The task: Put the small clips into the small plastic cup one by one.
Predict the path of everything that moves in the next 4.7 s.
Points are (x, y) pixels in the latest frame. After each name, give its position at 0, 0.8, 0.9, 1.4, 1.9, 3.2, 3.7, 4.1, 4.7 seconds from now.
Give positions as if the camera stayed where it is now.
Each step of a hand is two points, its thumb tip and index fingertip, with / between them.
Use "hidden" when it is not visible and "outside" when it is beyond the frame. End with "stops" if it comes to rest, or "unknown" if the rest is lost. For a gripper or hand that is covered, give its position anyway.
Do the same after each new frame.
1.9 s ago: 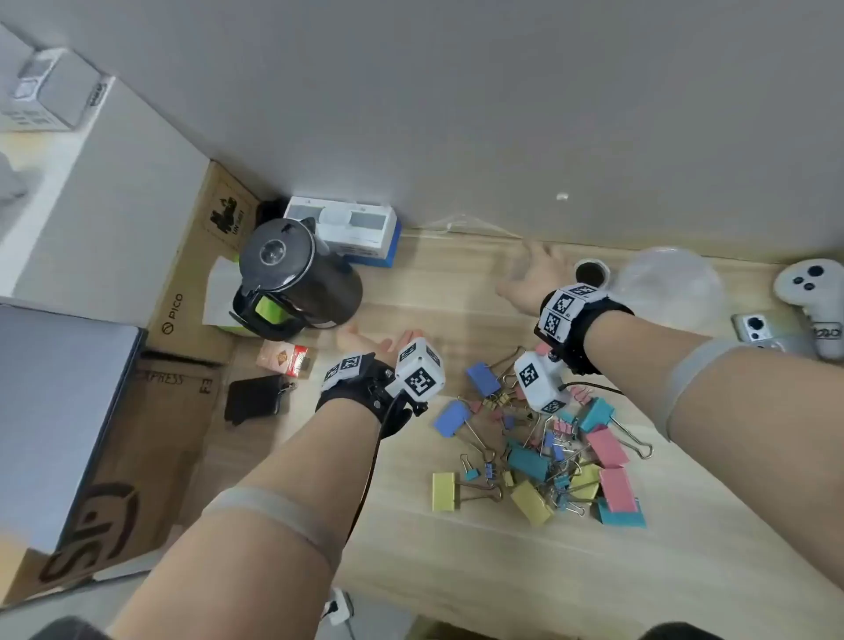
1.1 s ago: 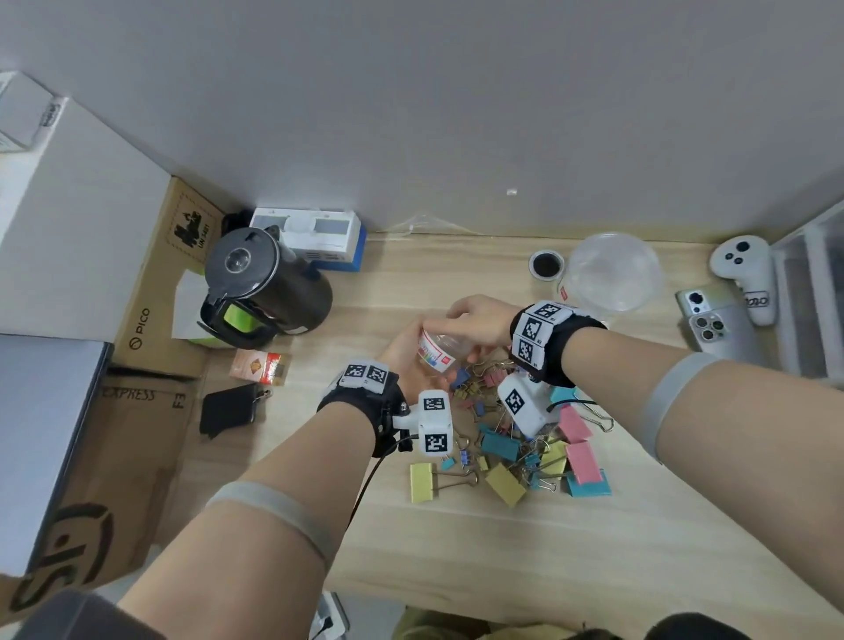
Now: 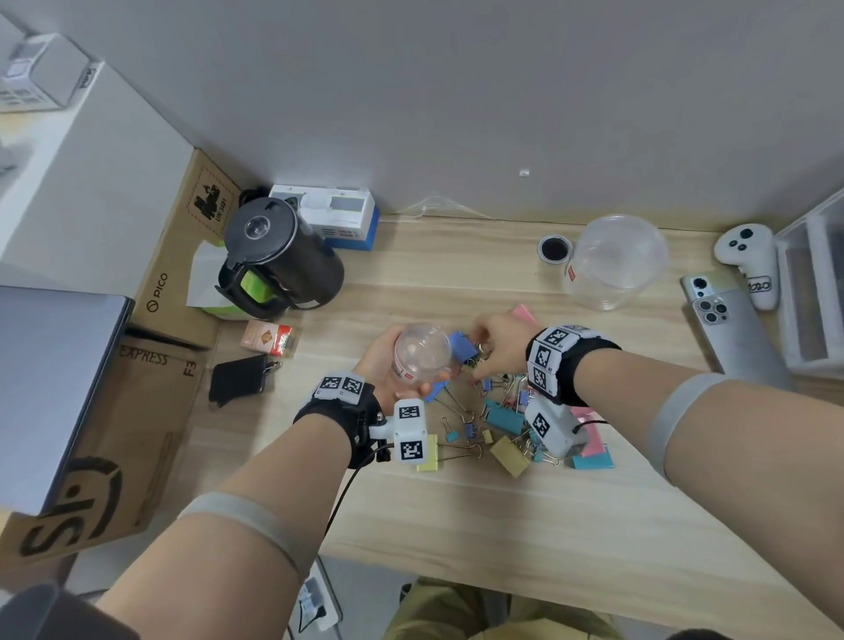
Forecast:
small clear plastic cup: (422, 354) (426, 376) (426, 377) (416, 371) (417, 368) (437, 358) (419, 384) (411, 419) (394, 423)
large blue binder clip: (463, 348) (439, 337) stops
left hand: (426, 334)/(445, 356) (422, 353)/(444, 376) (420, 352)/(443, 375) (411, 351)/(438, 373) (408, 349)/(436, 374) (431, 329)/(452, 343) (418, 364)/(441, 375) (416, 399)/(437, 416) (399, 406)/(420, 420)
right hand: (471, 378)/(471, 340) (462, 389)/(449, 360) (461, 389)/(451, 368) (444, 402)/(441, 366) (462, 403)/(462, 378) (443, 343)/(434, 349) (452, 357)/(444, 356) (485, 451)/(464, 432) (438, 444)/(432, 426)

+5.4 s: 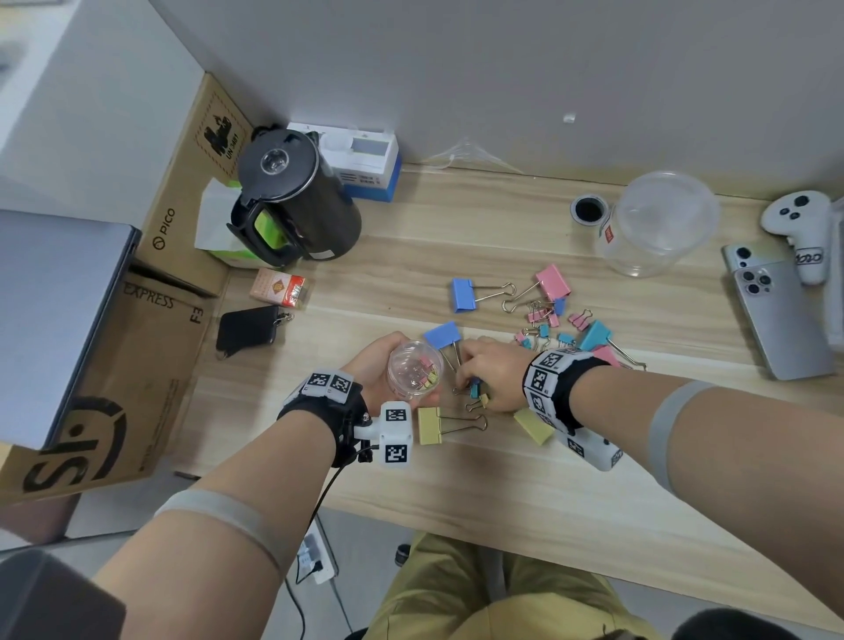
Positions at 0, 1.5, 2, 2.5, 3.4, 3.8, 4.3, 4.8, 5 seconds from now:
small clear plastic cup: (415, 369) (423, 364) (425, 352) (454, 342) (494, 368) (481, 374) (473, 372) (466, 356) (468, 354)
left hand: (421, 352)/(440, 368) (426, 348)/(447, 361) (427, 333)/(445, 347) (450, 324)/(475, 339) (502, 348)/(524, 374) (493, 354)/(511, 376) (484, 352)/(503, 374) (479, 334)/(497, 363) (479, 332)/(499, 361)
right hand: (488, 401)/(460, 390) (497, 372)/(487, 376) (473, 324)/(466, 317) (515, 303)/(500, 298) (533, 361)/(526, 347) (520, 356)/(515, 338) (526, 353)/(520, 352) (535, 357)/(523, 338) (547, 368)/(522, 324)

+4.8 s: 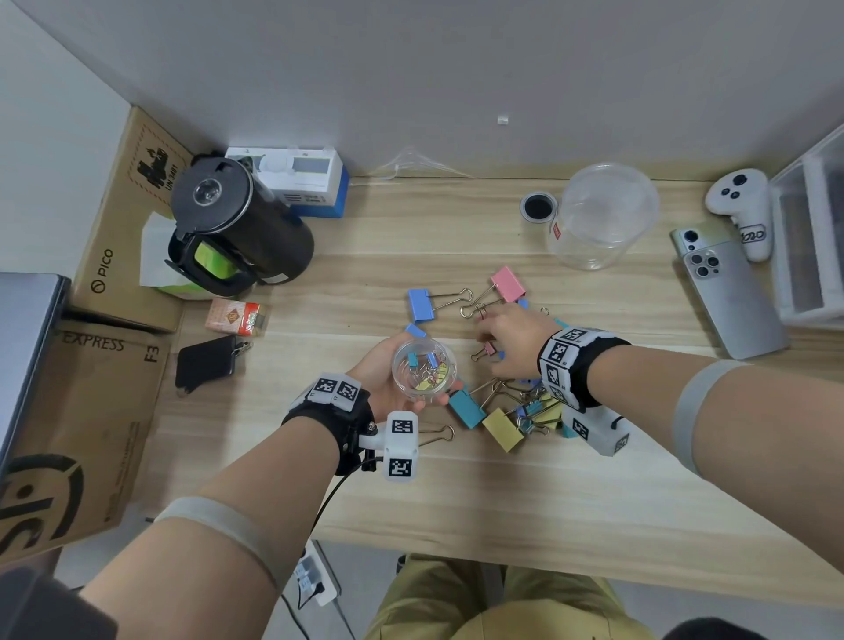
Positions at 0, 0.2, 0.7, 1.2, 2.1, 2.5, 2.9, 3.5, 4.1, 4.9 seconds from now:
small clear plastic cup: (423, 369) (425, 368) (434, 368) (441, 372) (434, 367) (431, 355) (434, 357) (441, 359) (450, 360) (451, 357)
left hand: (433, 346)/(456, 373) (433, 344)/(457, 371) (439, 345)/(467, 369) (446, 349)/(476, 375) (437, 344)/(462, 371) (427, 334)/(454, 357) (441, 322)/(462, 343) (437, 334)/(464, 356) (448, 336)/(470, 358) (450, 333)/(473, 355)
right hand: (495, 362)/(484, 343) (508, 371)/(482, 329) (502, 369)/(473, 330) (499, 366)/(478, 352) (497, 351)/(478, 345) (475, 319)/(464, 310) (446, 345)/(425, 331) (533, 328)/(547, 305) (523, 350)/(519, 301) (512, 368)/(499, 330)

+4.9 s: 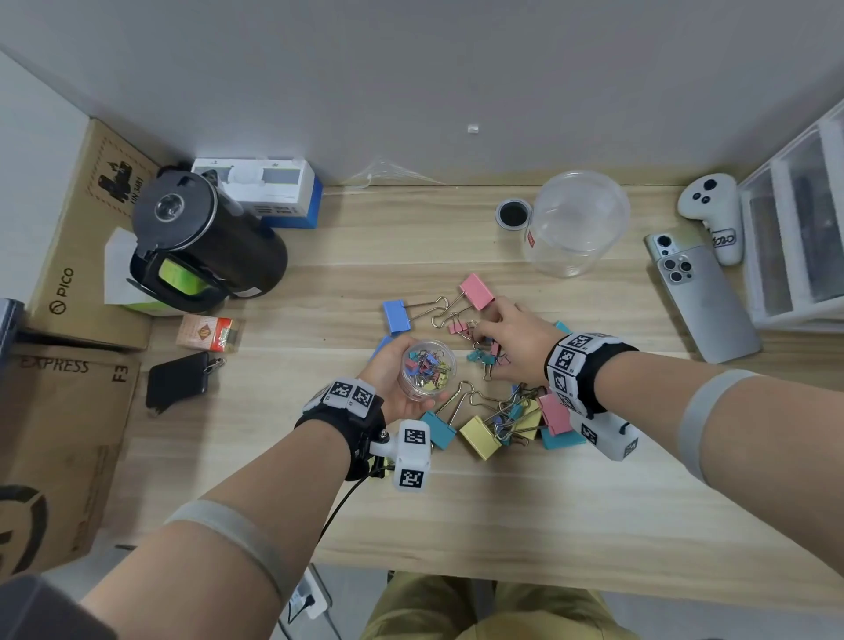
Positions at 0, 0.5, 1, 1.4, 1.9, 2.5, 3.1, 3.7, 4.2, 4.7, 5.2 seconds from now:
small clear plastic cup: (427, 369) (432, 365) (434, 365) (427, 364) (423, 368) (418, 366) (420, 375) (421, 372) (420, 373) (422, 364) (414, 355)
small blue binder clip: hidden hidden hidden (493, 326) (435, 335) hidden hidden hidden hidden hidden hidden
small teal binder clip: hidden hidden hidden (465, 367) (465, 367) (465, 367) (465, 367) (463, 359) (478, 350) (454, 316) hidden
left hand: (426, 345)/(450, 366) (428, 341)/(454, 364) (427, 341)/(454, 365) (418, 339)/(446, 365) (423, 324)/(451, 350) (412, 340)/(440, 357) (417, 352)/(440, 367) (417, 349)/(442, 366) (419, 351)/(442, 366) (414, 340)/(439, 361) (406, 333)/(437, 354)
right hand: (490, 379)/(477, 339) (487, 367)/(480, 353) (487, 355)/(476, 345) (483, 346)/(475, 339) (420, 348)/(418, 344) (484, 307)/(486, 308) (480, 395)/(474, 353) (465, 372)/(450, 358) (475, 360)/(464, 354) (441, 330)/(436, 322) (450, 310)/(443, 307)

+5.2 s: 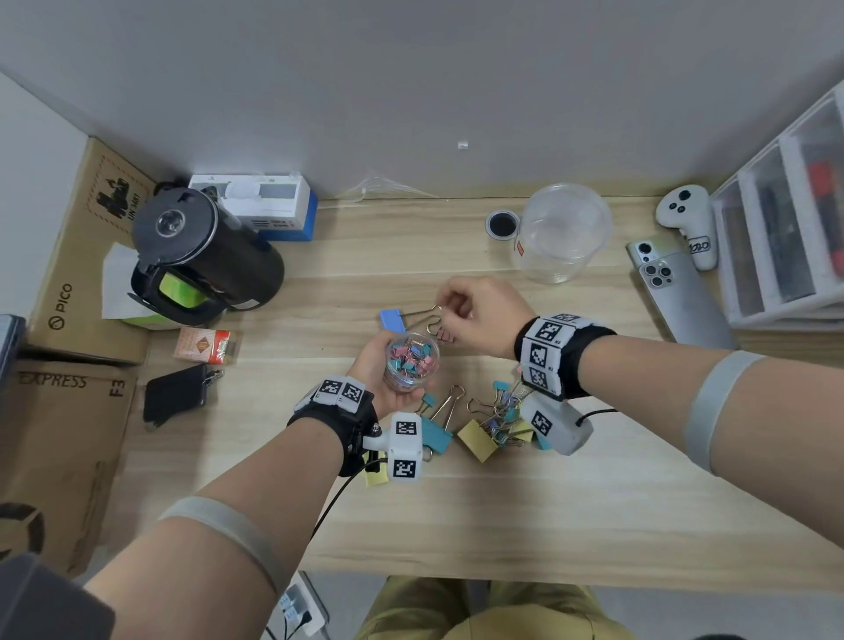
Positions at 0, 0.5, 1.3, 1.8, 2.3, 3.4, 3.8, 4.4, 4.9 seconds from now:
small clear plastic cup: (411, 362) (403, 371) (394, 380) (392, 385) (398, 384) (405, 387) (405, 388) (398, 380) (425, 401)
small pink binder clip: (445, 334) (445, 334) (445, 334) (433, 325) (455, 360) (460, 373) (461, 370) (400, 371) hidden
left hand: (404, 341)/(434, 360) (395, 346)/(425, 365) (389, 360)/(415, 375) (389, 362)/(415, 379) (395, 360)/(418, 376) (402, 363)/(425, 381) (400, 364)/(427, 383) (398, 352)/(423, 372) (421, 376)/(450, 401)
right hand: (446, 317)/(439, 314) (481, 360)/(480, 356) (420, 354)/(438, 323) (435, 355)/(438, 323) (445, 379)/(443, 346) (469, 366)/(451, 366) (466, 372)/(456, 370) (400, 377)/(382, 344) (528, 442)/(507, 393)

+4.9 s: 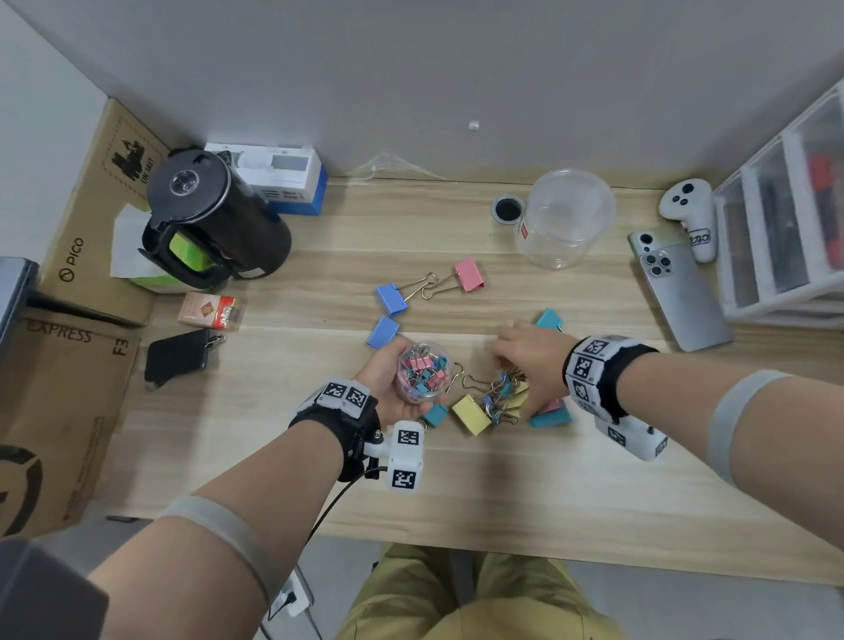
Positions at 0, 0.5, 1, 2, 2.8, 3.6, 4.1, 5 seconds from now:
small clear plastic cup: (423, 372) (434, 377) (442, 370) (432, 374) (429, 370) (415, 362) (417, 368) (400, 369)
small blue binder clip: hidden (508, 362) (508, 362) (508, 356) (510, 340) (410, 360) (411, 367) (395, 368)
left hand: (421, 347)/(448, 373) (429, 353)/(455, 375) (437, 348)/(465, 372) (427, 349)/(453, 370) (425, 347)/(453, 369) (406, 333)/(434, 357) (413, 346)/(439, 367) (398, 348)/(424, 370)
right hand: (521, 417)/(504, 369) (542, 391)/(513, 354) (547, 365)/(539, 341) (512, 356)/(497, 343) (510, 345)/(500, 342) (467, 331)/(461, 330) (508, 396)/(495, 403) (498, 403)/(497, 387)

